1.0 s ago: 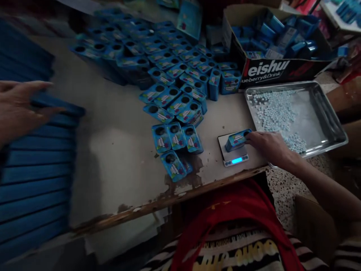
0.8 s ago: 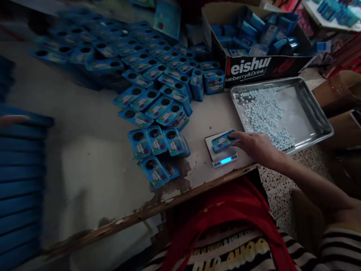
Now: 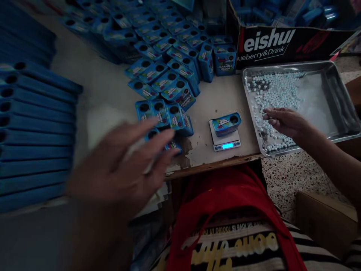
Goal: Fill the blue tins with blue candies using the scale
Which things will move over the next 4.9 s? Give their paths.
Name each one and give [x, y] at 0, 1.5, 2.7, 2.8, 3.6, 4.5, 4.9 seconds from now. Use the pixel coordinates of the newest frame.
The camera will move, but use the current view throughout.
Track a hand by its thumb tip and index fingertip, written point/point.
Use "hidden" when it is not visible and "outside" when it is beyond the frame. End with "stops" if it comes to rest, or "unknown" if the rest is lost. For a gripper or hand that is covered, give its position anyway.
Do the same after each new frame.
right hand: [262, 113]/[265, 112] [275, 102]/[280, 100] [240, 119]/[236, 126] [239, 117]/[234, 127] [234, 115]/[223, 119] [267, 119]/[268, 100] [258, 120]/[260, 120]

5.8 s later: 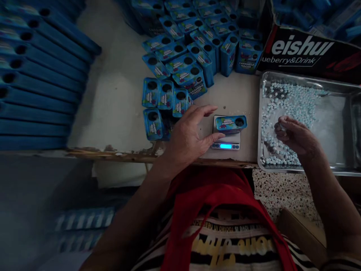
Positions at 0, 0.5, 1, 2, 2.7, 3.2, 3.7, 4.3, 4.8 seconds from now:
left hand: [220, 133]/[216, 108] [217, 135]/[215, 111] [216, 137]/[214, 112] [214, 136]/[212, 108] [216, 133]/[217, 108] [216, 132]/[219, 109] [216, 132]/[218, 107] [223, 131]/[229, 105] [224, 131]/[228, 110]
right hand: [278, 122]/[279, 122] [267, 128]/[266, 119] [244, 114]/[244, 119] [274, 123]/[272, 119] [238, 116]/[242, 120] [235, 110]/[235, 123] [281, 110]/[285, 108] [269, 105]/[270, 110] [238, 112]/[237, 120]

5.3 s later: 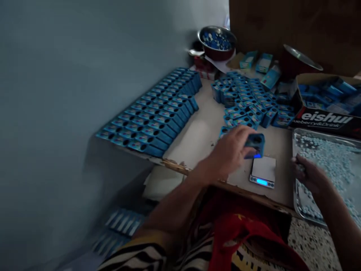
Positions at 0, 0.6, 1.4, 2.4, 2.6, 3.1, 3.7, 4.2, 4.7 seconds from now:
blue candy tin: [254, 143] [197, 99] hidden [198, 101] stops
blue candy tin: [237, 143] [237, 143] [268, 161] [271, 163] [271, 163] [268, 162] [311, 168] [316, 170] [278, 163]
handful of pale blue candies: hidden hidden hidden hidden hidden [323, 176] [349, 169] [341, 173] [335, 177]
left hand: [250, 147]/[255, 135] [204, 96]/[201, 95] unknown
right hand: [295, 154]/[293, 162] [252, 150]/[249, 147] [271, 168]/[269, 167] [312, 184]/[313, 184] [320, 176]/[322, 181] [319, 165]/[321, 169] outside/[347, 156] outside/[352, 158] [326, 181]/[325, 181]

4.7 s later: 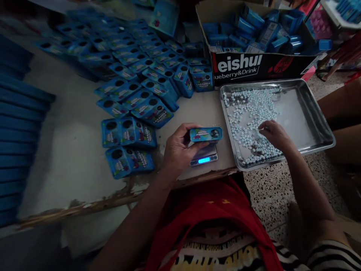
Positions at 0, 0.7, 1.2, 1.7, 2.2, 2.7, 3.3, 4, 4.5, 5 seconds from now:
blue candy tin: [205, 135] [195, 139] [195, 139] [197, 139] [218, 112] [208, 121] [195, 138] stops
left hand: [211, 140]/[202, 129] [164, 155]/[158, 145] [187, 152]/[163, 125] [198, 151]/[182, 127] [227, 126]/[238, 124] [214, 130]/[204, 118] [190, 149]/[178, 130] [160, 146]/[146, 129] [175, 146]/[163, 128] [194, 146]/[183, 124]
right hand: [261, 128]/[260, 129] [250, 118]/[259, 125] [246, 132]/[246, 132] [239, 126]/[241, 126] [241, 114]/[236, 122] [234, 127]/[231, 122] [215, 129]/[219, 131] [186, 128]/[206, 132] [194, 134]/[198, 134] [219, 115]/[217, 111]

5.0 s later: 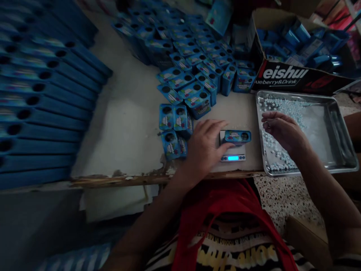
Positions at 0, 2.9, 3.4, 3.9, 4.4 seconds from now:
blue candy tin: [197, 99] [197, 99] [228, 136] [249, 123] [250, 128]
left hand: [232, 143]/[231, 122] [202, 150]/[195, 128] [229, 147]/[220, 127] [252, 132]/[261, 131] [256, 130]/[252, 122]
right hand: [265, 120]/[262, 115] [298, 127]/[286, 131] [280, 124]/[276, 130] [277, 123]/[264, 129] [273, 132]/[269, 129]

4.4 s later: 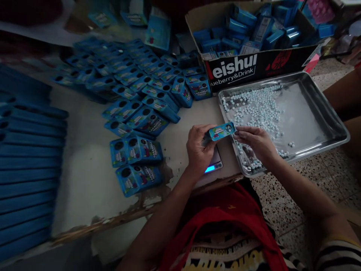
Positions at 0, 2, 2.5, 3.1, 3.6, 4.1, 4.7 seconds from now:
blue candy tin: [134, 148] [153, 144] [205, 149] stops
blue candy tin: [128, 180] [128, 180] [128, 180] [128, 180] [151, 173] [160, 128] [159, 127]
left hand: [220, 135]/[215, 127] [39, 85]/[20, 87] unknown
right hand: [239, 131]/[237, 129] [168, 142]/[168, 143] [214, 152]/[213, 148] [250, 134]/[249, 124] [272, 103]/[272, 113] [272, 105]/[268, 119] [256, 120]/[258, 122]

